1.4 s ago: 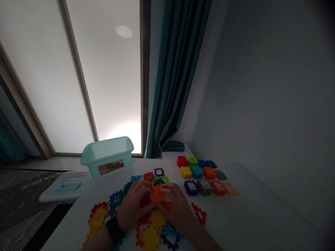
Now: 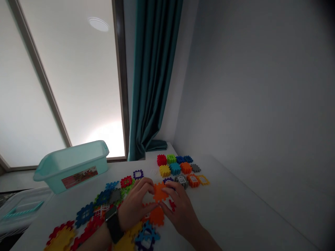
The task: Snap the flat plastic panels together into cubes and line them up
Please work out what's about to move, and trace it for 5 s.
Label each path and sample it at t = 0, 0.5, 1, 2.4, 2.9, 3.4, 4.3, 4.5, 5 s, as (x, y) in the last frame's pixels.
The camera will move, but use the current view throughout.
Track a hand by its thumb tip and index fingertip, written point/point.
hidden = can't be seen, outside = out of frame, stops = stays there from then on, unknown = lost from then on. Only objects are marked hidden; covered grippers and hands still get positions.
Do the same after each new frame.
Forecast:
orange square panel: (161, 192) (177, 183) (188, 169) (187, 166) (187, 166) (184, 166) stops
left hand: (158, 203)/(153, 198) (163, 192)/(165, 185) (158, 197)/(160, 196) (157, 197)/(160, 197) (158, 197)/(161, 197) (156, 196)/(158, 193) (112, 200)/(115, 199) (101, 197)/(106, 194) (103, 205)/(107, 196)
right hand: (164, 201)/(162, 191) (180, 191)/(178, 182) (192, 174)/(190, 169) (189, 169)/(187, 166) (189, 170)/(187, 166) (181, 170)/(178, 167) (136, 207)/(132, 199) (136, 213)/(131, 203) (136, 212)/(131, 203)

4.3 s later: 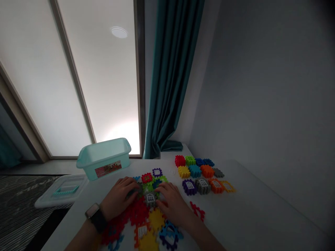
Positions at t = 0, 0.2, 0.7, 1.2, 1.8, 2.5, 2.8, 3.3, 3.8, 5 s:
dark blue window panel: (126, 190) (126, 190) (126, 190) (136, 187) (151, 199) (151, 196) (151, 192) (153, 192) (151, 196) (153, 197)
left hand: (137, 193)/(139, 193) (127, 189)/(131, 187) (128, 196)/(131, 189) (134, 194)/(134, 185) (152, 209)/(146, 199) (147, 207)/(148, 190) (146, 204)/(148, 188) (145, 192)/(144, 197) (143, 187)/(142, 199) (147, 198)/(147, 201)
right hand: (158, 203)/(154, 195) (158, 209)/(153, 199) (158, 208)/(153, 199) (160, 208)/(154, 200) (157, 209)/(152, 198) (159, 205)/(154, 194) (160, 202)/(155, 198) (164, 197)/(160, 196) (160, 202)/(154, 200) (161, 200)/(158, 201)

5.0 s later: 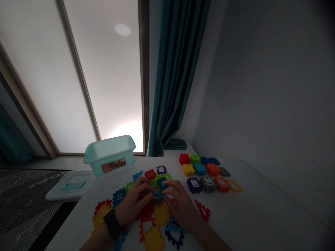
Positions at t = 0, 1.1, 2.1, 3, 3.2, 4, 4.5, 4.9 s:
dark blue window panel: (158, 193) (159, 197) (159, 190) (161, 189) (165, 187) (193, 183) (211, 173) (224, 165)
left hand: (153, 194)/(153, 197) (156, 199)/(157, 197) (154, 199)/(154, 190) (158, 200)/(157, 185) (162, 198)/(160, 183) (189, 191)/(187, 180) (186, 181)/(189, 181) (184, 184)/(186, 186)
right hand: (167, 196)/(164, 198) (166, 197)/(163, 199) (165, 199)/(162, 191) (166, 200)/(164, 191) (169, 197)/(166, 188) (196, 191)/(194, 184) (214, 180)/(212, 175) (224, 167)/(221, 163)

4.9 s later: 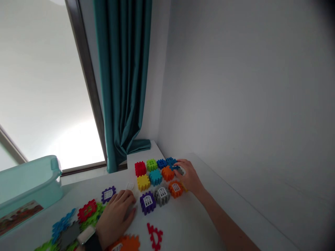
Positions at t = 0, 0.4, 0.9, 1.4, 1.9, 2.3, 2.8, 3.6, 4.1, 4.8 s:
dark blue window panel: (176, 168) (173, 159) (171, 160) stops
left hand: (134, 209)/(136, 209) (135, 209)/(137, 207) (135, 211)/(136, 207) (135, 211)/(137, 207) (135, 210)/(137, 206) (134, 210)/(137, 207) (133, 208)/(137, 206) (100, 219)/(108, 214) outside/(61, 248) outside
right hand: (176, 170)/(174, 166) (175, 162)/(173, 158) (173, 164)/(172, 161) (173, 165)/(171, 162) (173, 165)/(171, 162) (173, 165)/(171, 162) (169, 162)/(167, 160) (131, 205)/(126, 204) outside outside

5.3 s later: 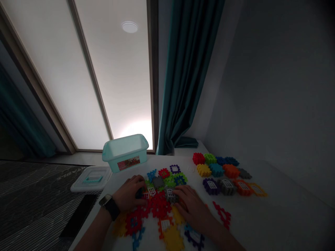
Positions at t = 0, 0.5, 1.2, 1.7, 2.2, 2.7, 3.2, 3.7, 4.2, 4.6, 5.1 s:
red window panel: (157, 201) (157, 201) (157, 201) (158, 200) (157, 200) (162, 188) (174, 197) (172, 197) (172, 197) (171, 196) (173, 200)
left hand: (147, 204)/(147, 193) (150, 196)/(149, 191) (160, 218)/(166, 202) (154, 208)/(161, 196) (154, 209)/(160, 196) (156, 193)/(161, 182) (171, 205)/(170, 191) (169, 204)/(168, 189) (160, 199)/(164, 189) (159, 199)/(163, 189) (163, 199)/(166, 195)
right hand: (177, 205)/(171, 195) (178, 204)/(173, 194) (179, 204)/(174, 194) (179, 205)/(174, 194) (180, 205)/(174, 194) (179, 203)/(174, 189) (179, 202)/(176, 189) (180, 202)/(176, 191) (181, 204)/(177, 192) (181, 201)/(176, 190) (184, 200)/(178, 200)

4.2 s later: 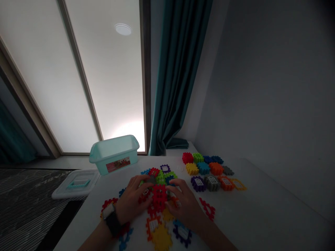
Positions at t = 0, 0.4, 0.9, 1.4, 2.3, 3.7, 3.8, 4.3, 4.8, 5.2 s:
red window panel: (160, 193) (159, 193) (160, 196) (158, 201) (161, 197) (159, 191) (159, 191) (160, 192) (174, 186) (188, 172)
left hand: (149, 198)/(153, 187) (148, 198)/(152, 188) (152, 197)/(154, 194) (152, 193)/(152, 199) (156, 200)/(156, 199) (153, 201)/(155, 188) (153, 202)/(155, 185) (151, 201)/(154, 186) (161, 196)/(163, 182) (173, 183)/(176, 172)
right hand: (169, 201)/(165, 190) (169, 199)/(164, 188) (171, 197)/(166, 198) (167, 194)/(167, 199) (174, 197)/(167, 197) (169, 198)/(166, 198) (170, 198)/(166, 198) (170, 199)/(165, 197) (179, 192)/(174, 190) (195, 182)/(189, 178)

